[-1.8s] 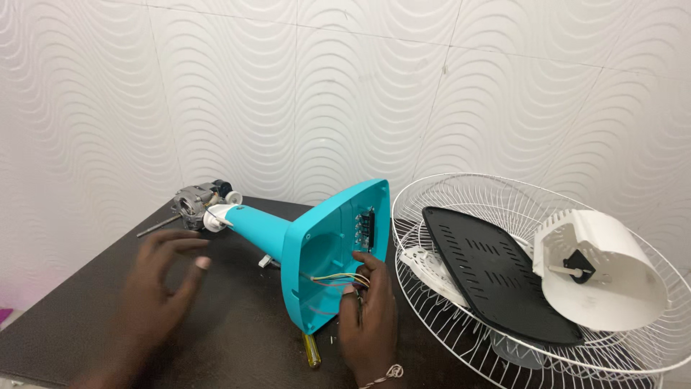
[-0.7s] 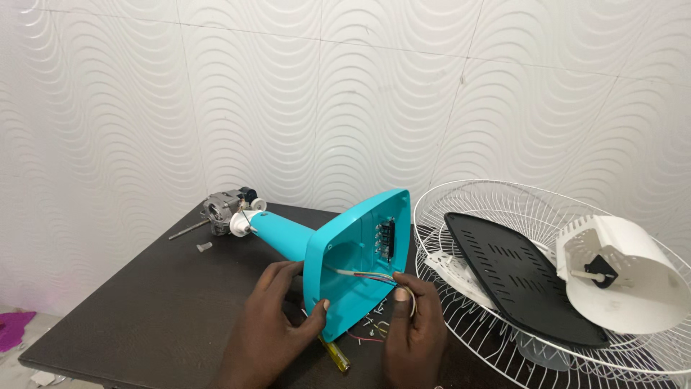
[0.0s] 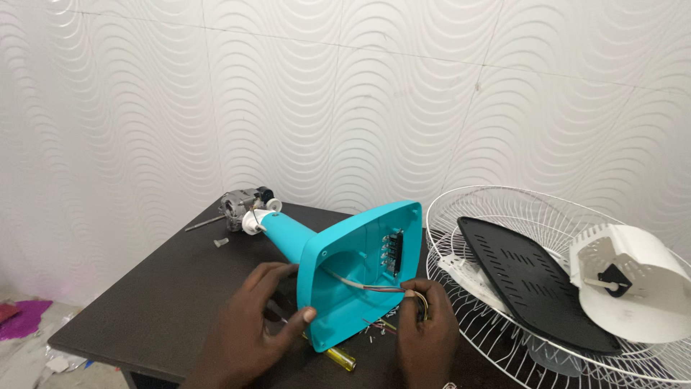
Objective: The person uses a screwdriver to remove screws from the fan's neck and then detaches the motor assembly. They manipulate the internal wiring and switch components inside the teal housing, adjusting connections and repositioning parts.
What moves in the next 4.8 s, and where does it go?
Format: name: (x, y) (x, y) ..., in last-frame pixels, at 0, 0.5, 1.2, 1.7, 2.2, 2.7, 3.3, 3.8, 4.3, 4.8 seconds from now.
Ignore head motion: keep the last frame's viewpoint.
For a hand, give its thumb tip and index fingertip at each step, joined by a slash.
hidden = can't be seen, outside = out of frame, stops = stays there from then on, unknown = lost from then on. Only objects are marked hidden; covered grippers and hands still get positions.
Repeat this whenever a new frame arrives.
teal fan stand with motor: (322, 257) (331, 260) (325, 261) (313, 255) (308, 252) (307, 251) (315, 253) (314, 253) (304, 249) (312, 252)
bundle of colored wires: (387, 290) (381, 295) (372, 308) hidden hidden hidden hidden hidden hidden hidden
left hand: (318, 309)/(296, 267) (240, 209)/(234, 192) (251, 210)/(253, 199) (254, 209)/(255, 200) (254, 214)/(260, 201) (255, 216)/(261, 202) (253, 217)/(260, 203) (256, 214)/(258, 202) (251, 211)/(254, 198) (248, 214)/(258, 202)
right hand: (410, 294)/(407, 290) (395, 301)/(388, 268) (272, 219)/(282, 216) (268, 229)/(277, 221) (268, 235)/(282, 220) (272, 230)/(283, 215) (267, 215)/(279, 211) (269, 217)/(284, 214) (275, 233)/(282, 215) (267, 229)/(288, 214)

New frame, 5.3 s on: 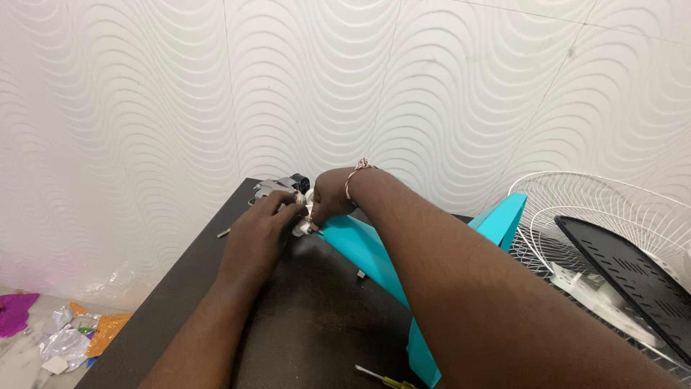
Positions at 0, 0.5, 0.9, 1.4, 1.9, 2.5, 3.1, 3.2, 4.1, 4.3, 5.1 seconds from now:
teal fan stand with motor: (373, 259) (374, 259) (358, 258) (374, 258) (374, 258) (375, 259) (375, 258) (375, 259) (376, 258) (377, 259) (371, 255)
right hand: (312, 230)/(324, 223) (320, 243)/(327, 222) (315, 239)/(320, 215) (313, 231)/(332, 221) (311, 232)/(323, 222) (313, 235)/(321, 226) stops

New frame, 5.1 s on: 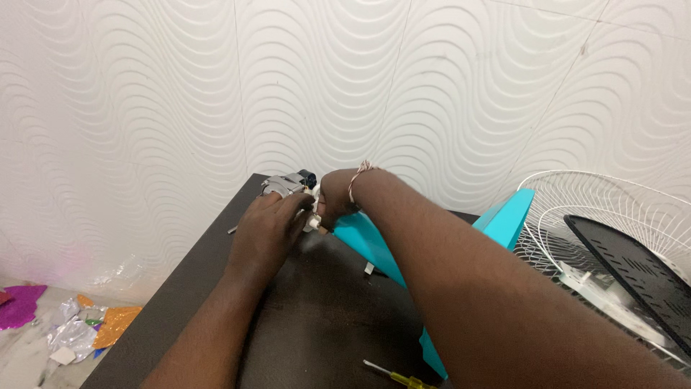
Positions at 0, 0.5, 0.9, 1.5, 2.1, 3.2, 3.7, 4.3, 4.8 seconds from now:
teal fan stand with motor: (378, 254) (380, 254) (380, 254) (375, 252) (364, 251) (434, 266) stops
left hand: (308, 213)/(305, 196) (304, 220)/(309, 207) (300, 221)/(307, 207) (304, 219)/(292, 169) (301, 215)/(293, 187) (295, 213)/(296, 202) (299, 217)/(302, 206) (305, 219)/(307, 208) (303, 223)/(302, 211)
right hand: (323, 238)/(331, 226) (324, 231)/(333, 220) (322, 229)/(336, 218) (321, 228)/(336, 214) (313, 231)/(332, 211) (313, 220)/(327, 215) stops

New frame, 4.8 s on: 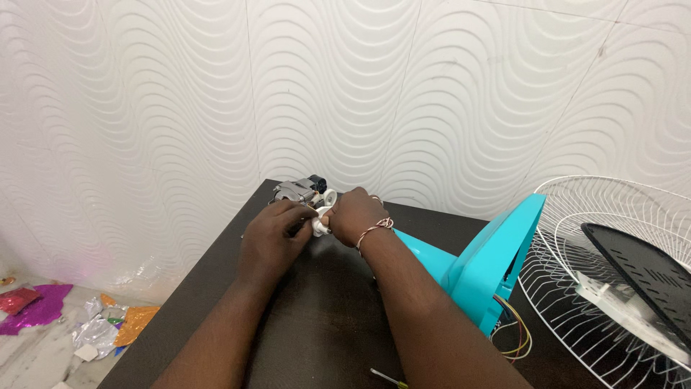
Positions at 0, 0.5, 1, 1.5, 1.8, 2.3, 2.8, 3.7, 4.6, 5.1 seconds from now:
left hand: (312, 223)/(311, 211) (309, 219)/(314, 212) (299, 211)/(301, 198) (309, 213)/(310, 202) (309, 213)/(306, 206) (309, 212)/(306, 205) (310, 213)/(307, 205) (308, 213)/(306, 206) (312, 214)/(307, 209) (307, 218)/(310, 207)

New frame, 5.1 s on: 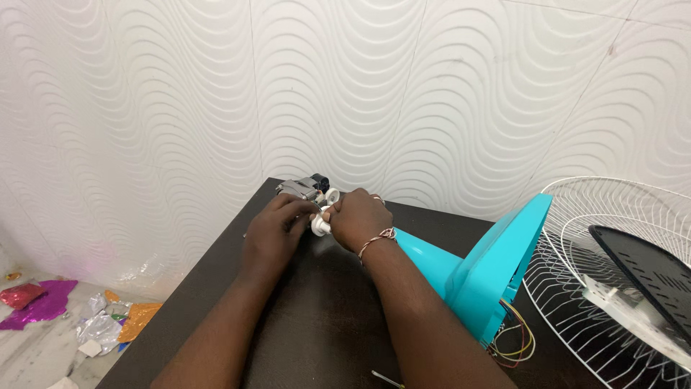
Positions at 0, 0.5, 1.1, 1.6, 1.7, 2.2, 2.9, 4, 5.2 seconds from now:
left hand: (311, 219)/(313, 207) (314, 223)/(315, 209) (310, 224)/(316, 210) (300, 213)/(304, 205) (299, 213)/(301, 203) (309, 215)/(305, 214) (311, 214)/(308, 206) (310, 211)/(308, 201) (310, 207)/(299, 203)
right hand: (324, 214)/(334, 215) (325, 215)/(335, 215) (324, 215)/(335, 216) (328, 211)/(348, 210) (329, 212)/(348, 210) (320, 212)/(348, 212) (329, 208)/(344, 209) stops

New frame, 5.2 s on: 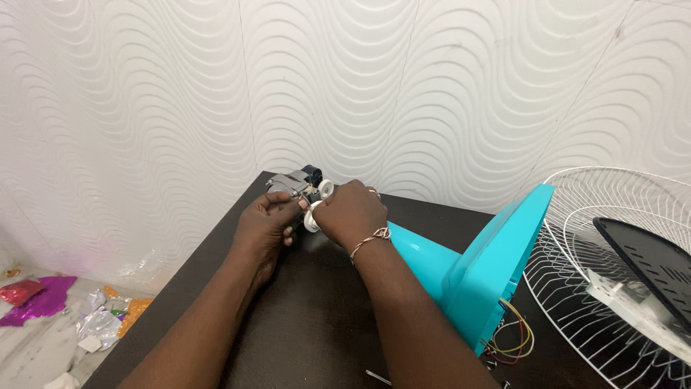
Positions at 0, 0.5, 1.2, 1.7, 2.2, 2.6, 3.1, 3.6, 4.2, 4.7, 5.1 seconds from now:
right hand: (321, 205)/(337, 207) (323, 204)/(336, 203) (321, 208)/(327, 209) (321, 205)/(336, 206) (319, 204)/(338, 203) (315, 208)/(326, 210) (302, 208)/(320, 215) (303, 211)/(319, 218) (310, 215)/(320, 220) stops

